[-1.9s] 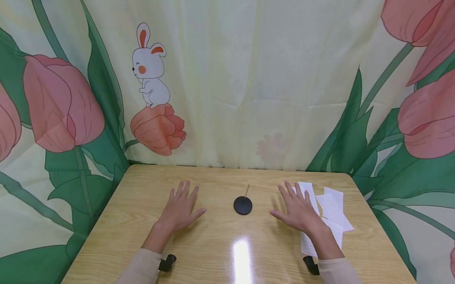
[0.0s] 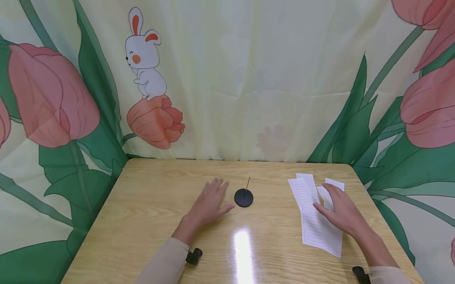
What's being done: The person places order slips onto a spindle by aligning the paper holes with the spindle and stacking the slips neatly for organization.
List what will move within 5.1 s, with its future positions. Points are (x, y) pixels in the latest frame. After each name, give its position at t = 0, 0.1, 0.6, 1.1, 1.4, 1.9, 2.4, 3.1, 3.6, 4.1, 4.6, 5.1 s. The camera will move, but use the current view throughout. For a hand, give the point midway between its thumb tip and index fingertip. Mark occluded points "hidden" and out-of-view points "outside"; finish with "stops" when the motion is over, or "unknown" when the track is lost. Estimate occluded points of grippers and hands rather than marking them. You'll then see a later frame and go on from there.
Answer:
white lined order slip: (331, 234) (331, 234) (331, 234) (331, 234) (333, 230) (338, 226) (341, 226) (341, 227) (343, 222) (341, 209) (326, 194) (306, 180)
left hand: (233, 195) (236, 195) (244, 195) (248, 196) (248, 196) (247, 197) (247, 197) (247, 198) (247, 197) (246, 190) (248, 180) (252, 168)
right hand: (321, 195) (325, 197) (339, 209) (344, 229) (343, 231) (347, 226) (349, 228) (350, 224) (354, 217) (352, 204) (335, 191) (314, 177)

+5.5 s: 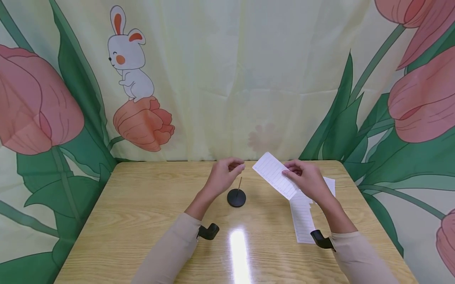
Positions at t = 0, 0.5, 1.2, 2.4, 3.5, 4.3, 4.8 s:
white lined order slip: (277, 176) (266, 177) (262, 181) (261, 185) (258, 192) (256, 199) (254, 203)
left hand: (247, 165) (247, 169) (244, 173) (244, 176) (243, 180) (240, 186) (239, 191)
right hand: (286, 171) (275, 173) (270, 176) (269, 180) (267, 189) (265, 198) (264, 203)

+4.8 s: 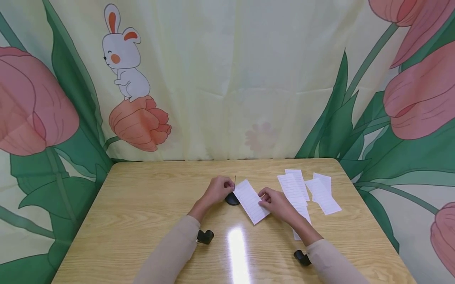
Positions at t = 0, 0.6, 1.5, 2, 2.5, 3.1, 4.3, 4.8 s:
right hand: (262, 201) (261, 205) (266, 203) (285, 198) (307, 198) (328, 198) (338, 205) (339, 201)

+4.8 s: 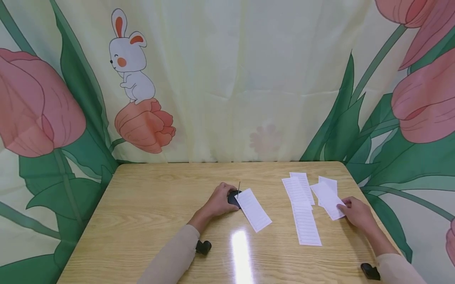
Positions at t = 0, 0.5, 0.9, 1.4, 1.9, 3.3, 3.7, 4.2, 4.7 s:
white lined order slip: (328, 200) (329, 194) (329, 188) (322, 182) (314, 175) (273, 170) (268, 170) (266, 174) (261, 181)
left hand: (241, 200) (241, 200) (241, 199) (241, 194) (238, 184) (250, 161) (251, 160) (248, 165) (243, 173)
right hand: (345, 205) (348, 199) (348, 194) (340, 187) (331, 179) (291, 172) (284, 173) (281, 177) (276, 182)

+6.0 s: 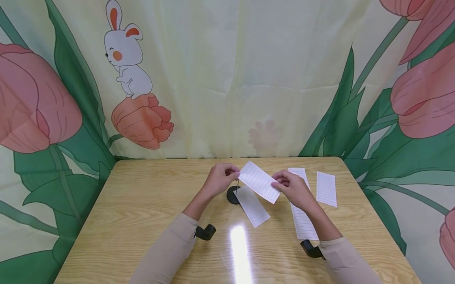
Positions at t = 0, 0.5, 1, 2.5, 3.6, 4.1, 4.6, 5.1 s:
white lined order slip: (260, 182) (259, 184) (259, 186) (252, 202) (251, 207) stops
left hand: (242, 175) (242, 176) (242, 176) (239, 187) (239, 191) (239, 190) (237, 191) (238, 195)
right hand: (275, 183) (274, 184) (272, 188) (266, 207) (264, 212) (269, 209) (289, 200) (311, 192)

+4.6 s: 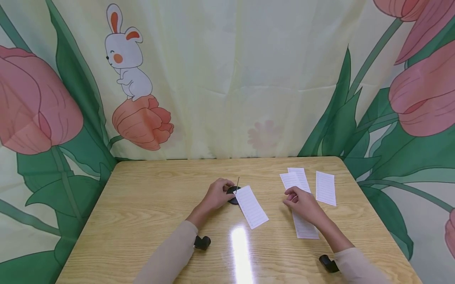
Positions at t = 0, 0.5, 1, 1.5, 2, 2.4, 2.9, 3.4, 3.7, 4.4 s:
white lined order slip: (326, 189) (326, 189) (326, 189) (325, 188) (325, 188) (327, 188) (329, 188) (330, 184) (332, 181) (329, 171)
left hand: (237, 191) (238, 195) (238, 195) (238, 195) (238, 195) (238, 195) (238, 196) (238, 196) (238, 194) (239, 181)
right hand: (288, 199) (310, 191) (332, 193) (337, 197) (341, 197) (344, 196) (345, 196) (348, 191) (349, 189) (347, 179)

